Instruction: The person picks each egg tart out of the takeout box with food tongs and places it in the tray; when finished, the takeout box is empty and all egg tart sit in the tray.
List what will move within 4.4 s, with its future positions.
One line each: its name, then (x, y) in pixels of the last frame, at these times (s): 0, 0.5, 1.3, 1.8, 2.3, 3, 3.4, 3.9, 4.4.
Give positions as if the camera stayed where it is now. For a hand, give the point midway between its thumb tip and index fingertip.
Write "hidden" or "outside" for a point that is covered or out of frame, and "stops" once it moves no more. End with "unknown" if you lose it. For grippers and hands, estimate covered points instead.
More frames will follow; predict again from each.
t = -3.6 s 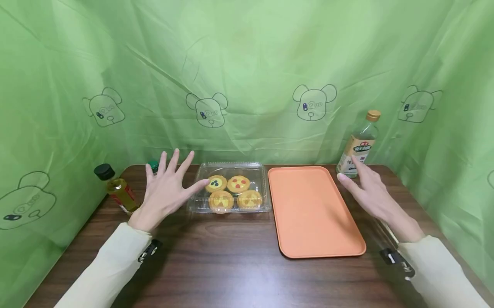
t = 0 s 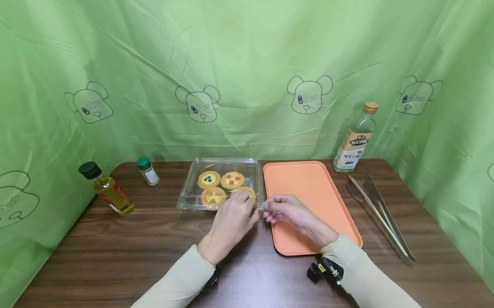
left hand: (253, 209) (255, 209) (254, 209) (253, 209) (249, 198) (249, 205) (223, 202) (196, 200) (189, 199)
right hand: (263, 209) (262, 210) (261, 210) (262, 211) (259, 210) (261, 201) (264, 200) stops

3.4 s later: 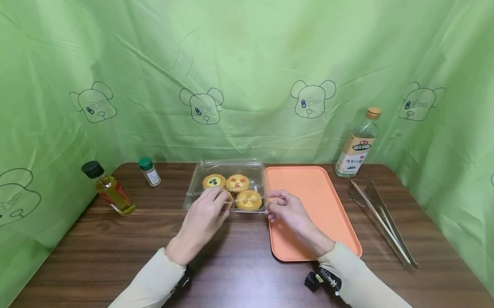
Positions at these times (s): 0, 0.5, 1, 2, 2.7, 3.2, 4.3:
clear plastic takeout box: (227, 185) (231, 186) (230, 186) (226, 185) (228, 185) (229, 187) (227, 201)
egg tart with red topping: (238, 183) (238, 183) (238, 183) (238, 183) (238, 183) (235, 198) (233, 214)
egg tart with yellow wedge topping: (249, 200) (249, 200) (249, 200) (249, 200) (249, 200) (249, 217) (249, 236)
left hand: (225, 204) (198, 202) (191, 200) unknown
right hand: (266, 203) (266, 202) (267, 204) (267, 207) (267, 204) (265, 212) (267, 232)

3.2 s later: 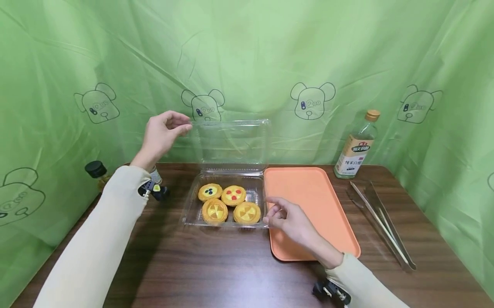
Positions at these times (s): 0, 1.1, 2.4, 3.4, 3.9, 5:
clear plastic takeout box: (229, 187) (227, 201) (225, 211) stops
egg tart with red topping: (234, 195) (232, 212) (231, 218) stops
egg tart with yellow wedge topping: (247, 214) (247, 234) (246, 240) stops
left hand: (187, 123) (194, 147) (194, 168) (189, 201) stops
right hand: (265, 211) (266, 231) (265, 238) (264, 239) (264, 238) (360, 187)

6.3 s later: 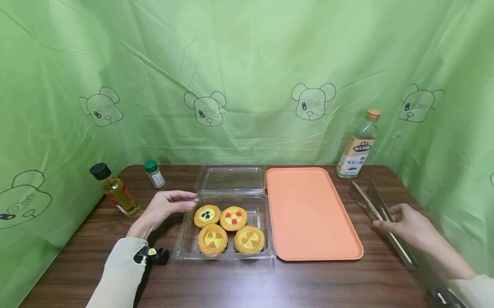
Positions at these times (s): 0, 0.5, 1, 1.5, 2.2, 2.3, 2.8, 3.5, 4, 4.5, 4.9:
metal food tongs: (384, 221) (384, 220) (378, 206) (362, 194) (317, 202) (311, 202) (281, 205) (273, 213) (269, 214) stops
right hand: (387, 217) (388, 215) (385, 208) (366, 199) (317, 201) (310, 202) (284, 209) (273, 217) (269, 217) stops

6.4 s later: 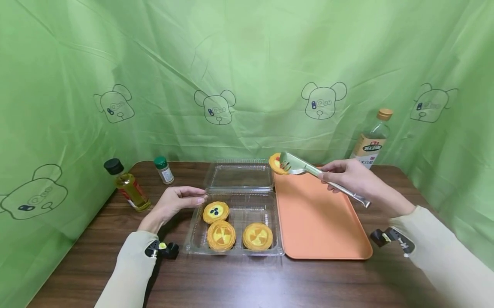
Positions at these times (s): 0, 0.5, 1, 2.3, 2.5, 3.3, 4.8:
metal food tongs: (320, 175) (323, 176) (320, 178) (331, 179) (329, 179) (310, 191) (285, 209)
egg tart with red topping: (280, 163) (287, 165) (287, 172) stops
right hand: (319, 176) (321, 175) (317, 180) (328, 179) (327, 179) (310, 194) (286, 210)

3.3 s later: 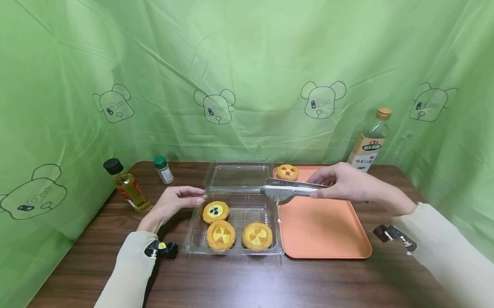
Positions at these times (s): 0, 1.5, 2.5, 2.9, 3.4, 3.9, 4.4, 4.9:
metal food tongs: (310, 190) (285, 208) (285, 212) (288, 206) (293, 198) (306, 186) (325, 177) (342, 174)
egg tart with yellow wedge topping: (257, 236) (257, 236) (256, 238) (255, 230) (257, 213) (268, 195) (288, 179) (305, 171)
right hand: (310, 193) (286, 209) (285, 213) (287, 210) (293, 199) (307, 186) (327, 176) (342, 173)

